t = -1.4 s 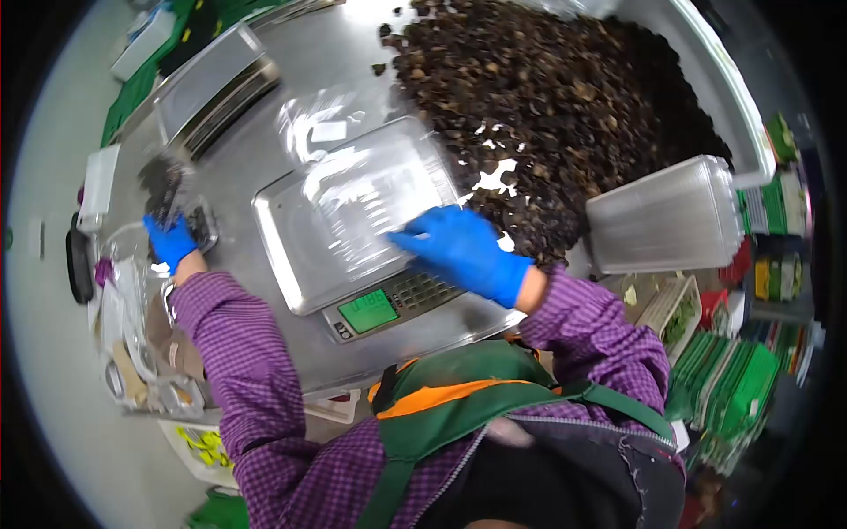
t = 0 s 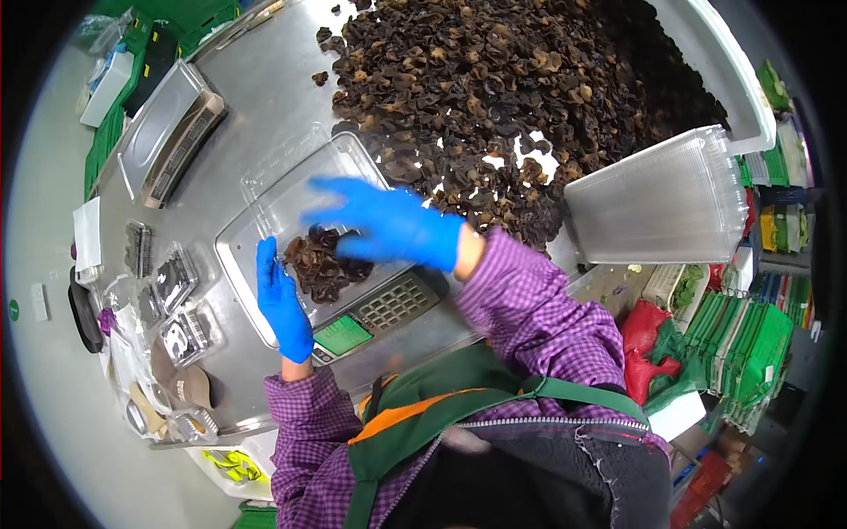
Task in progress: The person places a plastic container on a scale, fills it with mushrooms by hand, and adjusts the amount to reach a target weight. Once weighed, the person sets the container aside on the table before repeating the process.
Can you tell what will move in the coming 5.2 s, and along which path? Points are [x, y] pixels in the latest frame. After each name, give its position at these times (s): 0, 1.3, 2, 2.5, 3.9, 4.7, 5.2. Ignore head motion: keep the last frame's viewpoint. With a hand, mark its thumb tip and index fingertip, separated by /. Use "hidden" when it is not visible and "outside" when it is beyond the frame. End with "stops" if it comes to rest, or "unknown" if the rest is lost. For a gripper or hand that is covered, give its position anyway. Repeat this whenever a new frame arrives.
clear plastic clamshell container: [322, 258] [322, 258] [322, 258] [322, 258] [329, 262] [323, 267] [337, 237]
left hand: [288, 273]/[266, 245] [273, 300]/[260, 273] [231, 284]/[226, 259] [237, 226]/[245, 209] [306, 315]/[284, 278] [246, 320]/[242, 294] [262, 248]/[249, 230]
right hand: [346, 249]/[308, 219] [449, 216]/[437, 192] [476, 194]/[469, 177] [478, 190]/[479, 184] [393, 258]/[390, 246] [718, 192]/[716, 181] [726, 194]/[726, 183]

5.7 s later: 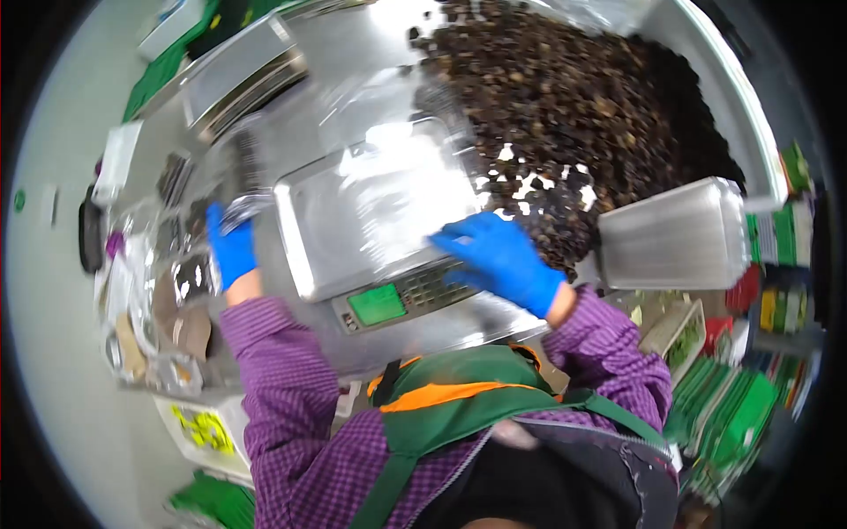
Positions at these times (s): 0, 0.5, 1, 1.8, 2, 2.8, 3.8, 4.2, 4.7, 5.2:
clear plastic clamshell container: [245, 172] [181, 201] stops
digital scale with steel tray: [241, 75] [241, 75] [241, 75] [282, 59] [335, 38] [389, 71] stops
handful of dark mushrooms: [246, 165] [184, 205] stops
handful of dark mushrooms: hidden hidden [522, 136] [460, 118] [455, 115] [453, 124] [409, 216] stops
left hand: [221, 205]/[230, 196] [254, 216]/[235, 205] [189, 133]/[179, 128] [226, 75]/[220, 84] [275, 48]/[274, 54] [356, 205]/[325, 180] [275, 243]/[293, 222] [292, 246]/[303, 223] [267, 261]/[276, 241] [282, 243]/[293, 223]
right hand: [452, 273]/[433, 241] [498, 111]/[532, 78] [518, 148]/[518, 121] [463, 133]/[461, 106] [457, 125]/[456, 105] [454, 152]/[441, 115] [514, 162]/[508, 136] [414, 188]/[402, 151] [516, 238]/[506, 226] [522, 194]/[517, 184]

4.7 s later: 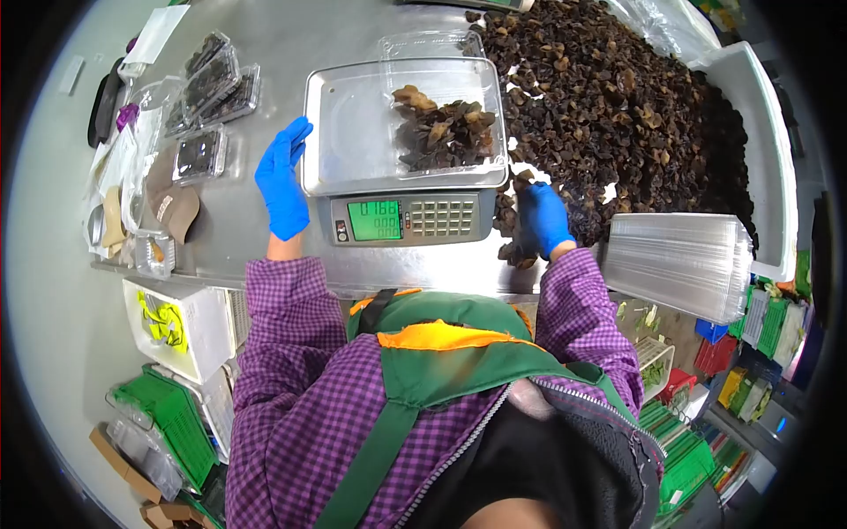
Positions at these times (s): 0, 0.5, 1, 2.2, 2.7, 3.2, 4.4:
clear plastic clamshell container: [443, 130] [443, 130] [446, 128] [441, 127] [444, 131] [298, 24] [271, 34]
clear plastic clamshell container: hidden hidden hidden hidden hidden [408, 137] [435, 135]
handful of dark mushrooms: [443, 131] [443, 131] [443, 131] [443, 131] [444, 130] [297, 21] [269, 34]
left hand: [281, 138]/[297, 123] [304, 122]/[320, 108] [376, 56]/[382, 45] [345, 124]/[354, 108] [419, 103]/[409, 93] [279, 50]/[281, 49] [416, 114]/[398, 75]
right hand: [530, 204]/[525, 189] [557, 151]/[554, 141] [552, 162]/[553, 146] [728, 267]/[731, 261] [755, 274]/[759, 264] [462, 177]/[458, 144] [492, 129]/[493, 105]

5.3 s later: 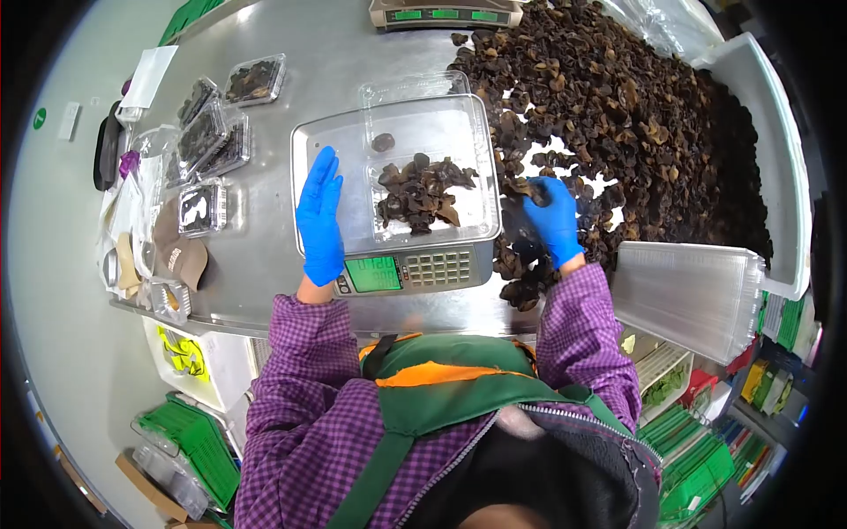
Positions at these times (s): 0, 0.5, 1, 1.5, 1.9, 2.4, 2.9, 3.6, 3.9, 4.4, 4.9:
left hand: [339, 183]/[329, 153] [415, 218]/[405, 169] [303, 207]/[293, 179] [402, 195]/[409, 179] [412, 196]/[408, 169] [420, 189]/[431, 166] [423, 185]/[434, 159] [423, 183]/[428, 153] [425, 167]/[432, 152] [394, 158]/[388, 138] [475, 252]/[446, 237]
right hand: [527, 199]/[532, 179] [419, 182]/[414, 152] [594, 194]/[575, 184] [448, 198]/[447, 176] [445, 180]/[449, 170] [466, 205]/[468, 195] [456, 180]/[462, 178] [455, 178]/[453, 173] [551, 268]/[550, 252] [720, 355]/[720, 349] [748, 299]/[745, 302]

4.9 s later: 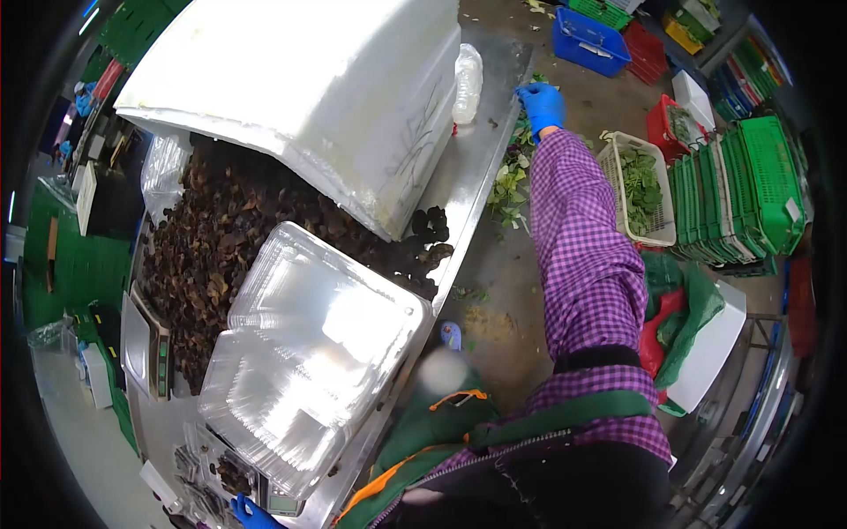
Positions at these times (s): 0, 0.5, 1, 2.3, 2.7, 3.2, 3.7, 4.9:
clear plastic clamshell container: [232, 472] [232, 472] [232, 472] [232, 472] [232, 472] [233, 471] [236, 462] [240, 456]
left hand: [242, 501]/[237, 501] [242, 514]/[235, 510] outside/[231, 528] [197, 485]/[177, 472] [203, 482]/[199, 473] [226, 497]/[210, 490] [245, 503]/[228, 489] [209, 478]/[214, 473]
right hand: [515, 88]/[522, 93] [494, 287]/[493, 283] [275, 499]/[265, 497] [185, 470]/[185, 465] [250, 507]/[250, 502] [240, 453]/[245, 449] [241, 469]/[247, 463] [206, 477]/[190, 471]

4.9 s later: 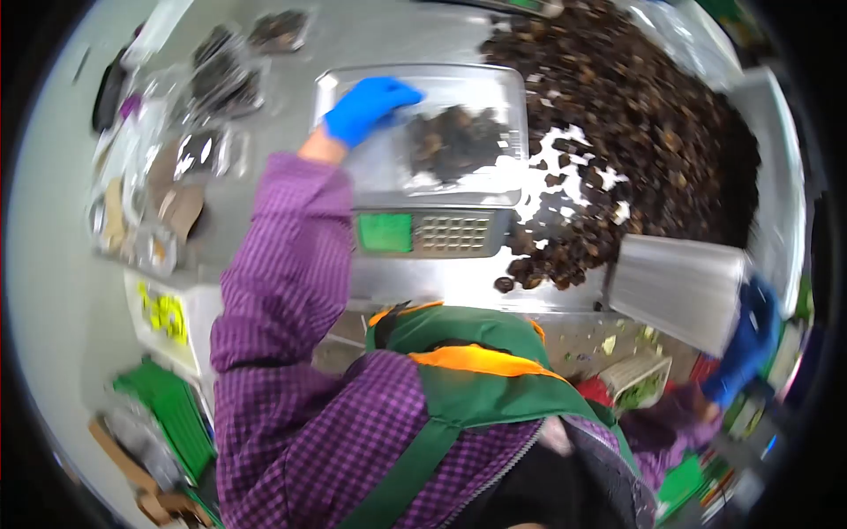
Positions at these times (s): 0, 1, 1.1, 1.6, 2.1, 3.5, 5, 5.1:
clear plastic clamshell container: [454, 144] [334, 17] stops
handful of dark mushrooms: [454, 143] [333, 16] stops
handful of dark mushrooms: hidden hidden [593, 138] [560, 106] [447, 150] stops
left hand: [415, 96]/[416, 102] [357, 70]/[349, 52] [368, 111]/[357, 79] [429, 142]/[417, 90] [389, 147]/[385, 113] [484, 283]/[493, 276] [365, 68]/[364, 58] [384, 58]/[387, 59]
right hand: [745, 291]/[755, 280] [601, 129]/[626, 119] [585, 140]/[601, 127] [554, 131]/[561, 102] [573, 127]/[590, 97] [501, 277]/[490, 254] [578, 195]/[583, 179] [580, 201]/[588, 181]

